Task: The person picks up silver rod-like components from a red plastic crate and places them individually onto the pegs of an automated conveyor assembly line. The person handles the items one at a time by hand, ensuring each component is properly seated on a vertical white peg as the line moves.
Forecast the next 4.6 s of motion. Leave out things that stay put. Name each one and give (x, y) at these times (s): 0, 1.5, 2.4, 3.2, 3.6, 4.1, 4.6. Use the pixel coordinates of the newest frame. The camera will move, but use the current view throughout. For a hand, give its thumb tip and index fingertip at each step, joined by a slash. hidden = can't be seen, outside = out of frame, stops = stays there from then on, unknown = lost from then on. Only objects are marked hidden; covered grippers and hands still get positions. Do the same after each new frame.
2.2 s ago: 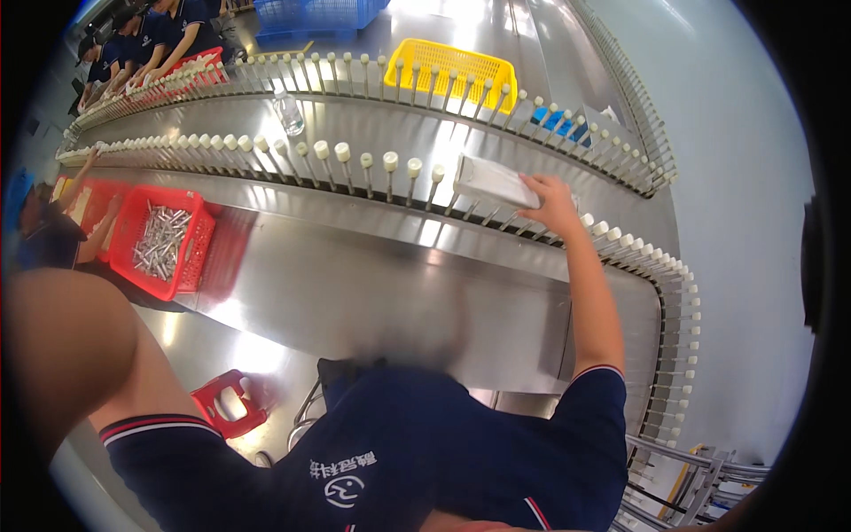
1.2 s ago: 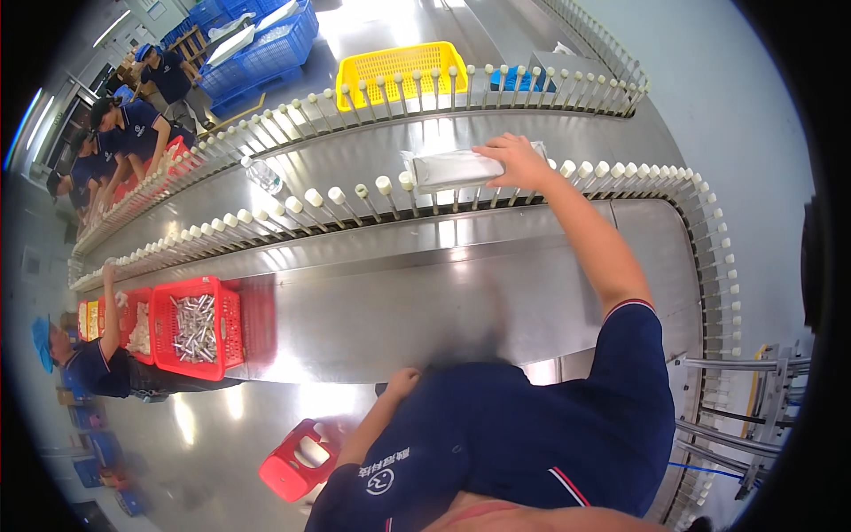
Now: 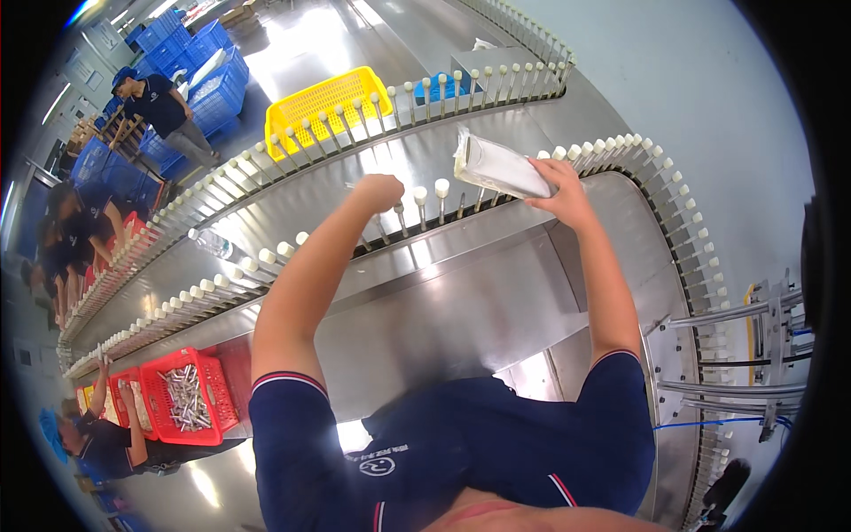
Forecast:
silver wrapped rectangular block: (505, 168) (331, 201) (243, 253) (244, 249) (259, 253) (268, 257) (211, 279)
first bunch of silver rods: (398, 209) (194, 395) hidden hidden hidden hidden hidden
second bunch of silver rods: hidden hidden (186, 308) (189, 305) (176, 332) hidden hidden
left hand: (383, 203)/(387, 197) (181, 391)/(184, 386) (194, 308)/(191, 305) (196, 302)/(194, 301) (176, 323)/(180, 324) (171, 431)/(167, 435) (245, 432)/(247, 428)
right hand: (530, 203)/(530, 159) (370, 218)/(342, 180) (276, 270)/(249, 234) (273, 263)/(248, 231) (288, 268)/(263, 232) (302, 274)/(271, 239) (248, 297)/(214, 261)

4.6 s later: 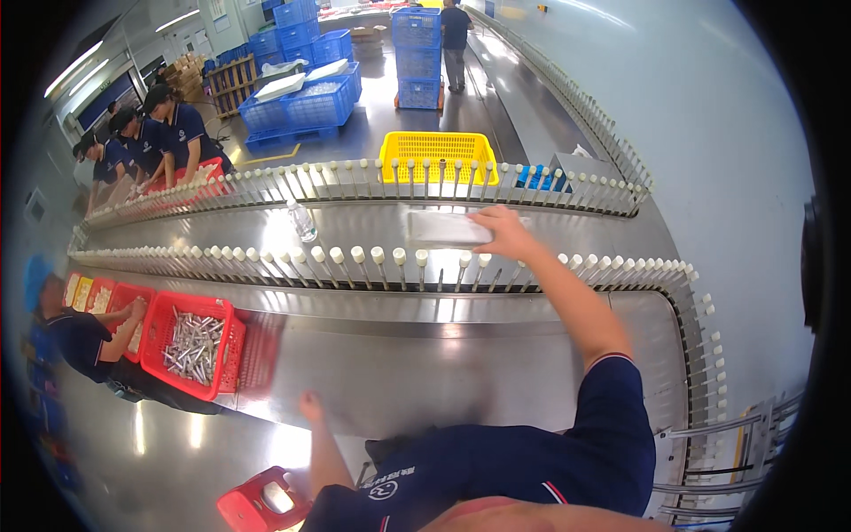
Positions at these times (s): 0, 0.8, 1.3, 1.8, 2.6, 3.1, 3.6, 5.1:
silver wrapped rectangular block: (453, 227) (455, 253) (468, 255) (469, 262) (482, 255) (472, 265) (477, 250) (300, 232)
silver rod component: hidden hidden hidden hidden hidden hidden (426, 265) (153, 337)
left hand: (310, 391)/(313, 388) (367, 445)/(370, 443) (382, 459)/(387, 456) (384, 459)/(387, 458) (385, 454)/(387, 455) (390, 433)/(391, 439) (430, 286)/(420, 271) (154, 336)/(157, 342)
right hand: (478, 253)/(469, 216) (479, 279)/(469, 244) (492, 281)/(485, 244) (492, 281)/(484, 246) (503, 277)/(496, 246) (500, 278)/(490, 251) (499, 271)/(491, 243) (323, 255)/(315, 222)

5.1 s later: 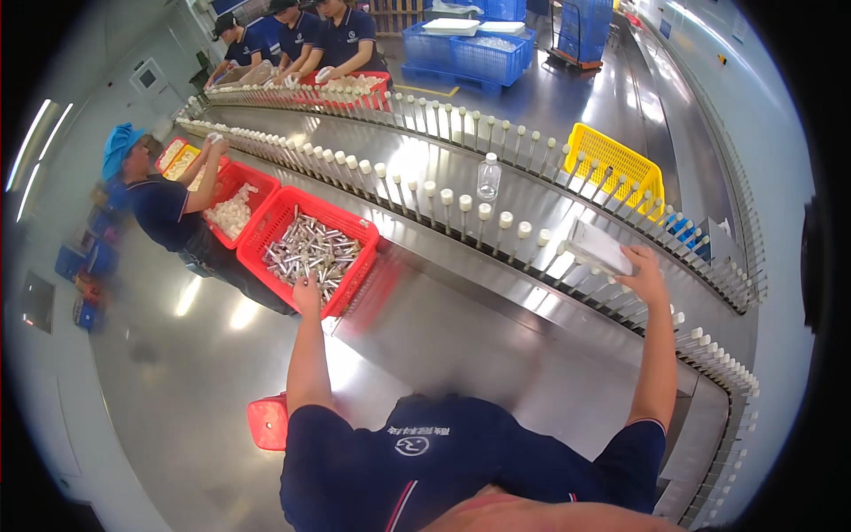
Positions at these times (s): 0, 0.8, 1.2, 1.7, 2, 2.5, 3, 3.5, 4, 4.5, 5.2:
silver wrapped rectangular block: (601, 249) (493, 186) (483, 193) (487, 184) (442, 197) (348, 165) (342, 141) (288, 125) (249, 134) (240, 124) (244, 126)
left hand: (312, 272)/(309, 278) (312, 260)/(309, 260) (314, 271)/(313, 268) (308, 281)/(314, 285) (297, 290)/(303, 293) (251, 271)/(256, 271) (241, 266)/(243, 264) (225, 238)/(229, 238) (192, 211)/(194, 209) (208, 136)/(209, 129) (235, 137)/(247, 117)
right hand: (621, 284)/(624, 249) (506, 215)/(512, 181) (498, 222)/(502, 186) (503, 217)/(509, 181) (459, 224)/(462, 186) (353, 186)/(363, 143) (353, 160)/(358, 121) (291, 143)/(299, 109) (248, 150)/(254, 121) (240, 138)/(245, 113) (241, 170)/(244, 151)

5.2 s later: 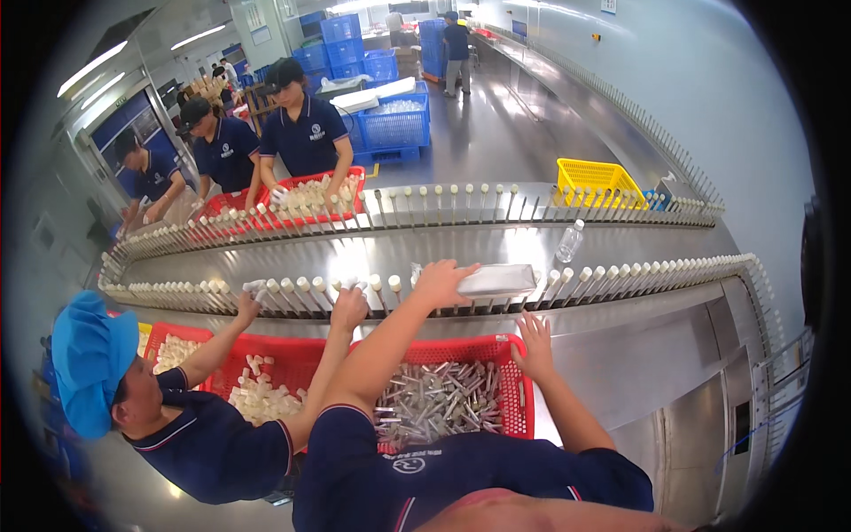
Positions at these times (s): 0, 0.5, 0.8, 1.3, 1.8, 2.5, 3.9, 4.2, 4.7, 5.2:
silver wrapped rectangular block: (489, 281) (490, 267) (488, 269) (483, 251) (465, 253) (472, 255) (481, 265) (473, 250) stops
left hand: (468, 305)/(478, 265) (469, 294)/(473, 254) (467, 290)/(472, 252) (460, 281)/(463, 242) (445, 279)/(450, 242) (450, 277)/(457, 239) (455, 286)/(462, 252) (449, 275)/(453, 239) (449, 286)/(454, 246) (446, 283)/(450, 246)
right hand: (513, 347)/(519, 318) (525, 390)/(530, 364) (526, 386)/(532, 361) (523, 384)/(531, 360) (518, 382)/(527, 358) (516, 379)/(524, 353) (526, 383)/(534, 356) (524, 370)/(531, 342) (526, 383)/(535, 355) (520, 382)/(529, 354)

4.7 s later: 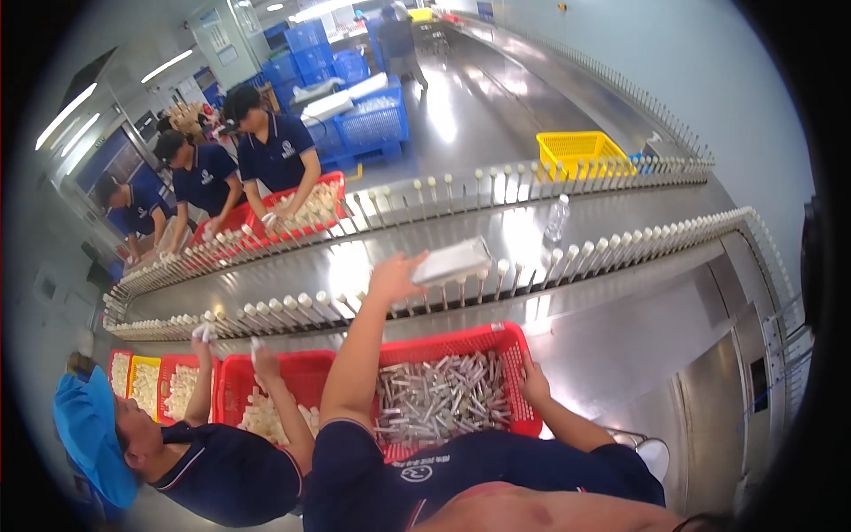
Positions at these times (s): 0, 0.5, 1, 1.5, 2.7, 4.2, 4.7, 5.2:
silver wrapped rectangular block: (448, 262) (443, 259) (441, 264) (439, 268) (436, 274) (431, 258) (421, 264) (424, 277)
left hand: (424, 294)/(424, 253) (421, 291)/(421, 253) (421, 293)/(423, 255) (417, 298)/(419, 260) (414, 302)/(415, 263) (410, 291)/(411, 252) (403, 293)/(404, 255) (406, 304)/(411, 267)
right hand: (521, 379)/(528, 350) (516, 378)/(522, 349) (515, 377)/(520, 348) (515, 378)/(521, 349) (507, 366)/(509, 347) (496, 383)/(501, 377) stops

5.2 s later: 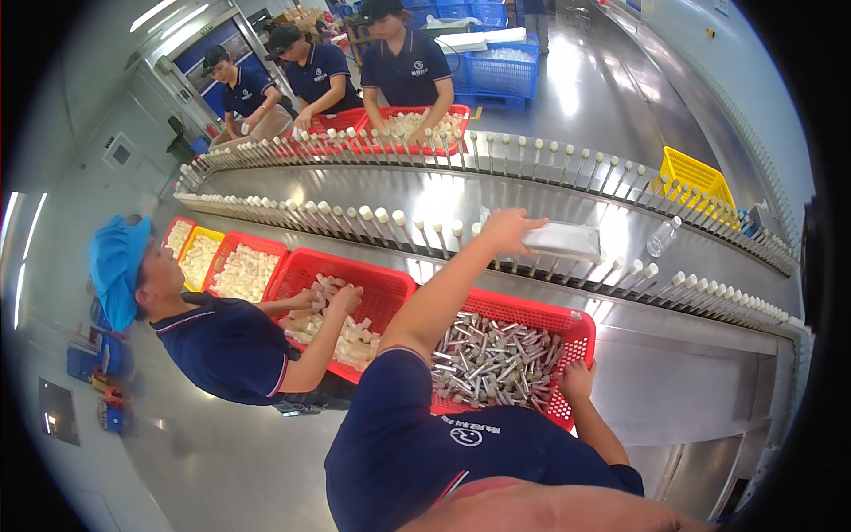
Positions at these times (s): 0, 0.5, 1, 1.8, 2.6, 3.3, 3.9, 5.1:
silver wrapped rectangular block: (555, 239) (551, 241) (553, 225) (555, 222) (553, 229) (552, 243) (557, 217) (691, 368)
left hand: (527, 259)/(545, 224) (523, 260)/(541, 222) (526, 248)/(542, 206) (524, 245)/(538, 204) (524, 254)/(540, 215) (524, 258)/(543, 220) (529, 238)/(543, 197) (679, 301)/(676, 290)
right hand: (561, 372)/(566, 372) (557, 383)/(564, 382) (557, 382)/(564, 380) (557, 379)/(566, 378) (561, 379)/(568, 378) (557, 383)/(563, 382) (555, 373)/(564, 372) (678, 384)/(695, 373)

